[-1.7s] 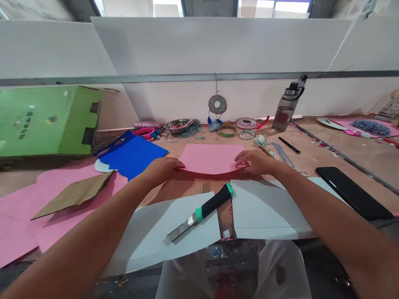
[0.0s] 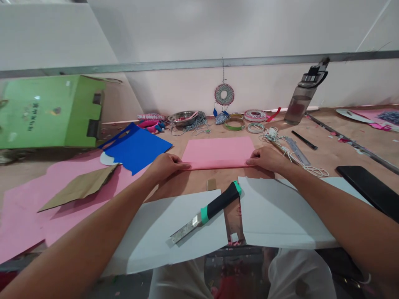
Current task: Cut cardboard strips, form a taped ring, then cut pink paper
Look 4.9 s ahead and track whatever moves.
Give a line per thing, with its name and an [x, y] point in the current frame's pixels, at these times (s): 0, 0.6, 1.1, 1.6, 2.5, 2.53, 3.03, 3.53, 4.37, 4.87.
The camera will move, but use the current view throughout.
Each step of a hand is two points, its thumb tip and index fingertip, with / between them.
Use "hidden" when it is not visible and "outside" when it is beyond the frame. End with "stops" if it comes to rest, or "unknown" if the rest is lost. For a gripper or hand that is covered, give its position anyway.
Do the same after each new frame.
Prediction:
left hand: [192, 166]/[183, 171] [191, 166]/[181, 172] [190, 167]/[180, 172] [190, 169]/[180, 172] [186, 168]/[182, 163] [186, 167]/[184, 159] [196, 173]/[217, 170] [206, 177]/[219, 173] [225, 182]/[229, 170] [226, 184]/[228, 170]
right hand: [247, 164]/[253, 165] [247, 165]/[254, 167] [247, 166]/[254, 166] [249, 166]/[255, 166] [253, 165]/[254, 161] [253, 165]/[253, 159] [253, 166]/[252, 160] [254, 160]/[258, 165] [252, 163]/[258, 169] [254, 166]/[260, 171]

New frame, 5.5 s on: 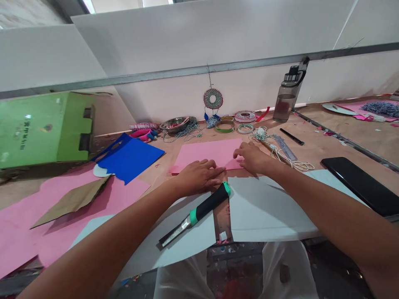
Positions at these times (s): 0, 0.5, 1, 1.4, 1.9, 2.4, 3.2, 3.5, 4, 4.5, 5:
left hand: [220, 185]/[225, 175] [219, 183]/[224, 173] [217, 187]/[220, 179] [217, 184]/[220, 173] [213, 188]/[218, 180] [211, 186]/[214, 169] [201, 167]/[205, 159] [191, 159]/[191, 162] [192, 166]/[187, 168] [188, 167]/[186, 166] [194, 169]/[207, 168]
right hand: [240, 165]/[235, 159] [231, 172]/[232, 175] [249, 174]/[245, 175] [233, 160]/[236, 161] [224, 174]/[221, 173] [223, 175]/[221, 176] stops

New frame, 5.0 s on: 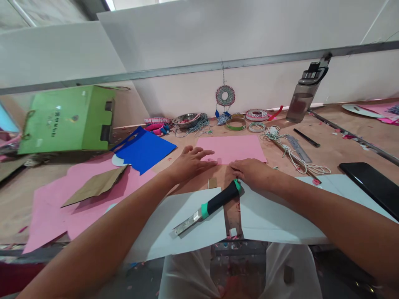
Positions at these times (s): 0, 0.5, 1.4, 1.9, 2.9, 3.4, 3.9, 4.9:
left hand: [205, 165]/[217, 165] [209, 170]/[219, 170] [205, 178]/[218, 168] [197, 176]/[206, 169] [194, 172]/[197, 172] [199, 170]/[207, 163] [202, 173]/[210, 166] [194, 175]/[203, 169]
right hand: [234, 173]/[230, 175] [229, 171]/[227, 170] [226, 179]/[221, 177] [232, 178]/[229, 177] [269, 167]/[253, 162] [256, 153]/[263, 155] [213, 177]/[212, 173] [221, 174]/[220, 174]

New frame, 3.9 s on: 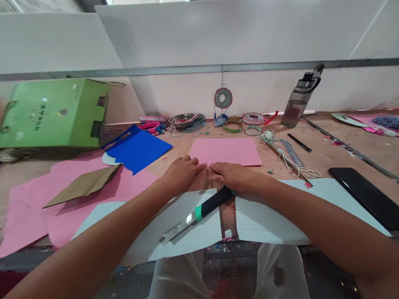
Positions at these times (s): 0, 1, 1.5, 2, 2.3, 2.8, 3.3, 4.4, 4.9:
pink paper sheet: [224, 152] [224, 151] [223, 152] [224, 152] [224, 152] [224, 152] [225, 152] [211, 149] [211, 150]
black and green utility knife: [200, 213] [200, 213] [200, 213] [200, 213] [200, 213] [200, 213] [200, 213] [200, 196] [247, 139]
left hand: [198, 174]/[206, 168] [190, 176]/[199, 170] [188, 177]/[194, 169] [187, 177]/[193, 173] [188, 180]/[190, 175] [187, 176]/[190, 175] [206, 160]/[208, 151] [207, 177]/[212, 174] [214, 168]/[211, 169]
right hand: [210, 178]/[209, 175] [217, 175]/[216, 175] [235, 168]/[238, 177] [251, 168]/[266, 176] [256, 162]/[272, 172] [236, 172]/[234, 174] [237, 174]/[234, 175] [218, 196]/[211, 192] [252, 143]/[250, 144]

